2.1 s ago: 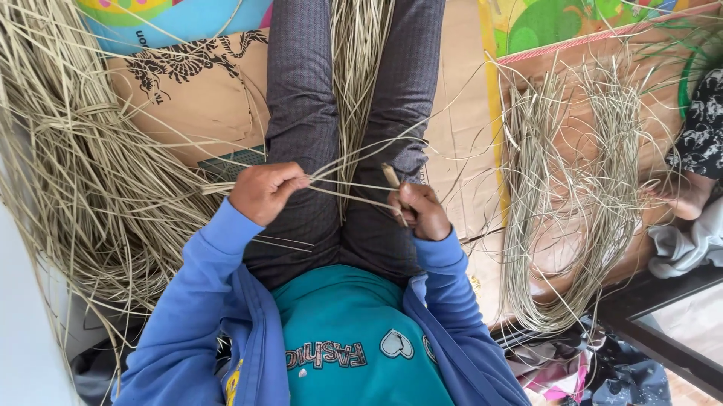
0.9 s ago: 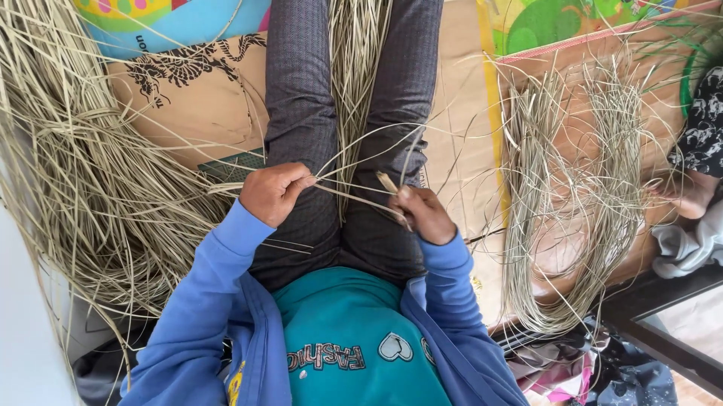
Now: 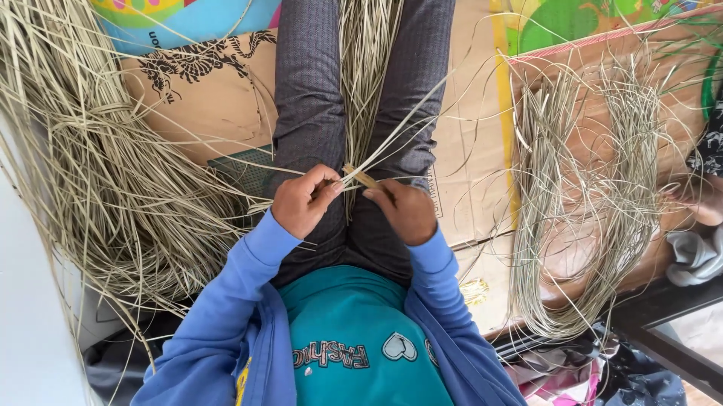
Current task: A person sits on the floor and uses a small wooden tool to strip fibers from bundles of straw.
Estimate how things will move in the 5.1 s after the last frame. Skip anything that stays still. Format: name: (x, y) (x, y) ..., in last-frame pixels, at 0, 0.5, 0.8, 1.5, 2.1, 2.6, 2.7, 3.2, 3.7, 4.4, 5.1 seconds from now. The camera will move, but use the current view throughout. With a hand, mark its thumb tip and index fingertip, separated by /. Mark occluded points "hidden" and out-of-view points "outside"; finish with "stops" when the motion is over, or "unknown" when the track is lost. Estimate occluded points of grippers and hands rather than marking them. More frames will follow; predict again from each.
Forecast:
small flat wooden tool: (373, 185) (354, 189) (392, 187) (365, 193) (356, 184) (398, 183) (438, 181) (349, 199) (352, 190) (385, 179) (343, 191)
small bunch of straw strands: (346, 179) (355, 188) (351, 185) (335, 174) (351, 184) (324, 172) (296, 166) (333, 175) (349, 183) (330, 168) (349, 192)
left hand: (339, 183)/(337, 185) (348, 187)/(345, 194) (337, 184)/(335, 193) (324, 175)/(324, 181) (344, 185)/(344, 191) (312, 175)/(310, 172) (284, 166)/(281, 166) (328, 179)/(330, 184) (341, 188)/(333, 195) (326, 178)/(319, 181) (338, 199)/(329, 206)
right hand: (368, 194)/(379, 189) (364, 183)/(359, 214) (404, 183)/(392, 215) (366, 202)/(364, 203) (360, 186)/(353, 203) (410, 177)/(400, 211) (450, 176)/(433, 210) (355, 201)/(348, 216) (361, 182)/(354, 211) (390, 188)/(376, 193) (352, 188)/(351, 218)

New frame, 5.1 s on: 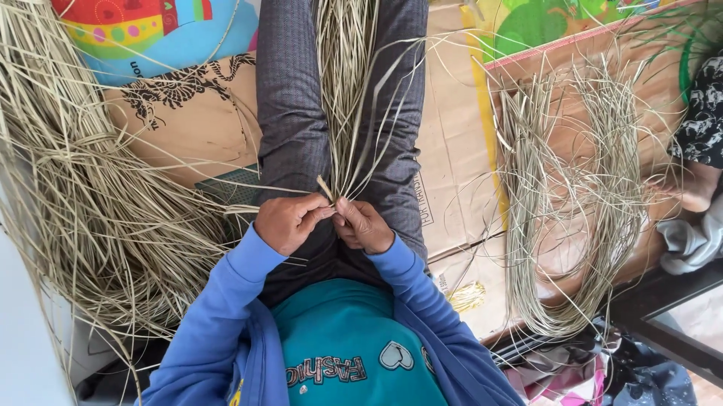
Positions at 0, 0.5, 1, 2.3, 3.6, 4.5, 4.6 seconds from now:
small flat wooden tool: (333, 200) (448, 161) (343, 190) (380, 202) (417, 158) (471, 172) (542, 204)
small bunch of straw strands: (339, 201) (260, 187) (339, 200) (313, 186) (224, 208) (288, 172) (251, 153)
left hand: (329, 208)/(320, 216) (246, 194)/(240, 199) (329, 201)/(323, 206) (302, 193)/(296, 199) (168, 228)/(180, 220) (257, 173)/(258, 176) (211, 153)/(209, 159)
right hand: (342, 197)/(344, 226) (462, 162)/(446, 186) (347, 203)/(343, 212) (376, 211)/(364, 223) (404, 151)/(414, 172) (460, 160)/(463, 181) (547, 186)/(525, 193)

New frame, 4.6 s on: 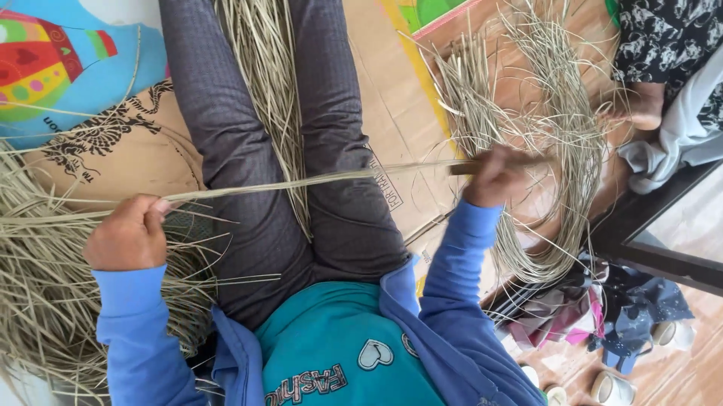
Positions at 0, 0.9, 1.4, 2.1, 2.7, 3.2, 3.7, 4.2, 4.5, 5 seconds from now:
small flat wooden tool: (491, 165) (313, 203) (327, 217) (394, 112) (340, 205) (438, 128) (351, 199) (338, 160) (413, 125) (348, 197)
small bunch of straw strands: (192, 196) (293, 212) (301, 229) (290, 243) (314, 221) (274, 240) (316, 226) (319, 238) (278, 258) (314, 235)
left hand: (161, 205)/(160, 211) (290, 217)/(285, 225) (300, 234)/(294, 238) (278, 260)/(279, 259) (314, 226)/(307, 242) (273, 249)/(265, 265) (312, 230)/(308, 245) (318, 240)/(312, 254) (270, 272)/(266, 281) (310, 240)/(303, 257)
right hand: (490, 147)/(474, 158) (292, 202)/(297, 210) (304, 215)/(306, 227) (390, 110)/(397, 128) (324, 206)/(331, 195) (426, 122)/(435, 141) (335, 196)/(322, 210) (326, 160)/(343, 173) (408, 119)/(410, 140) (329, 193)/(325, 194)

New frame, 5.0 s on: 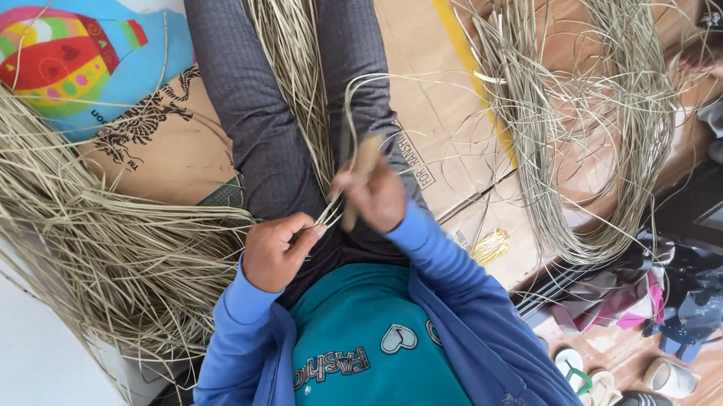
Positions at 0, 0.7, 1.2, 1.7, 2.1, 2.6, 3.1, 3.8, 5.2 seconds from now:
small flat wooden tool: (360, 180) (427, 109) (355, 205) (357, 211) (329, 190) (426, 126) (449, 148) (369, 139) (440, 72)
small bunch of straw strands: (324, 221) (282, 256) (314, 228) (321, 222) (327, 221) (306, 239) (310, 227) (313, 248) (287, 281)
left hand: (320, 226)/(313, 243) (277, 271)/(270, 279) (317, 232)/(304, 256) (318, 227)/(312, 243) (323, 221)/(315, 237) (289, 246)/(282, 268) (299, 229)/(290, 250) (304, 244)/(280, 270) (274, 304)/(268, 303)
right hand: (339, 177)/(337, 177) (416, 99)/(428, 118) (329, 205)/(309, 216) (315, 208)/(342, 209) (311, 193)/(349, 209) (410, 119)/(427, 142) (446, 135)/(499, 108) (349, 137)/(373, 152) (438, 62)/(439, 83)

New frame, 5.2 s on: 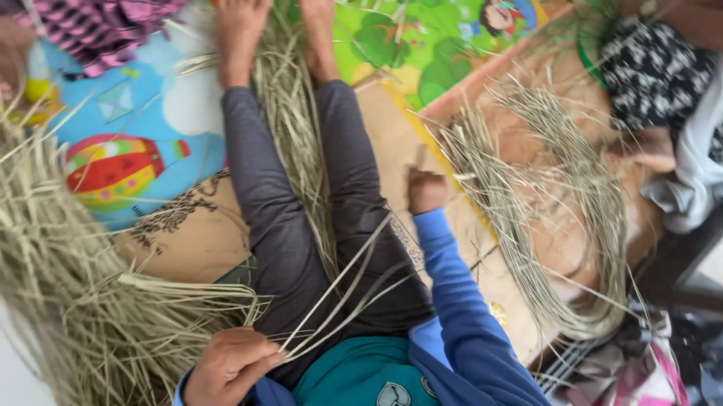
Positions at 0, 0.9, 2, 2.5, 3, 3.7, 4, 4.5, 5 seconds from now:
small flat wooden tool: (417, 171) (318, 255) (439, 185) (325, 253) (448, 191) (312, 245) (302, 259) (337, 257) (345, 240)
small bunch of straw strands: (290, 347) (303, 272) (275, 281) (302, 267) (259, 268) (283, 255) (309, 259) (299, 267) (277, 256)
left hand: (282, 360)/(276, 360) (303, 277)/(297, 284) (270, 284)/(268, 287) (302, 273)/(296, 281) (251, 276)/(251, 284) (276, 264)/(277, 264) (301, 273)/(299, 280) (286, 274)/(287, 275) (268, 259)/(266, 271)
right hand: (415, 165)/(418, 179) (294, 257)/(307, 268) (424, 175)/(427, 182) (300, 254)/(305, 267) (438, 175)/(435, 187) (319, 252)/(325, 265) (310, 260)/(318, 283) (348, 252)/(365, 284) (352, 251)/(344, 268)

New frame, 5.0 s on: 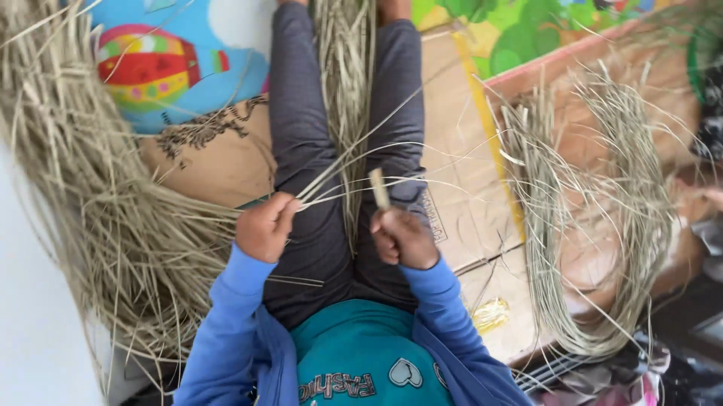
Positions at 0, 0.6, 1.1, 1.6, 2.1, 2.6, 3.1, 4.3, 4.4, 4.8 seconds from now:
small flat wooden tool: (382, 198) (338, 206) (333, 212) (400, 197) (388, 184) (344, 208) (440, 186) (359, 203) (393, 198) (385, 204)
small bunch of straw strands: (307, 200) (314, 202) (332, 213) (305, 207) (307, 206) (330, 217) (277, 197) (313, 209) (298, 203) (291, 197)
left hand: (298, 201)/(294, 213) (310, 211)/(307, 207) (324, 217)/(325, 215) (294, 208)/(296, 206) (299, 212)/(300, 212) (322, 218)/(322, 216) (270, 199)/(265, 205) (311, 215)/(304, 210) (294, 209)/(289, 203) (286, 199)/(283, 204)
right hand: (388, 212)/(375, 227) (345, 214)/(344, 235) (342, 208)/(349, 239) (408, 198)/(414, 229) (395, 192)/(379, 207) (356, 205)/(367, 239) (463, 189)/(441, 222) (361, 182)/(380, 223) (402, 194)/(411, 231) (385, 214)/(389, 237)

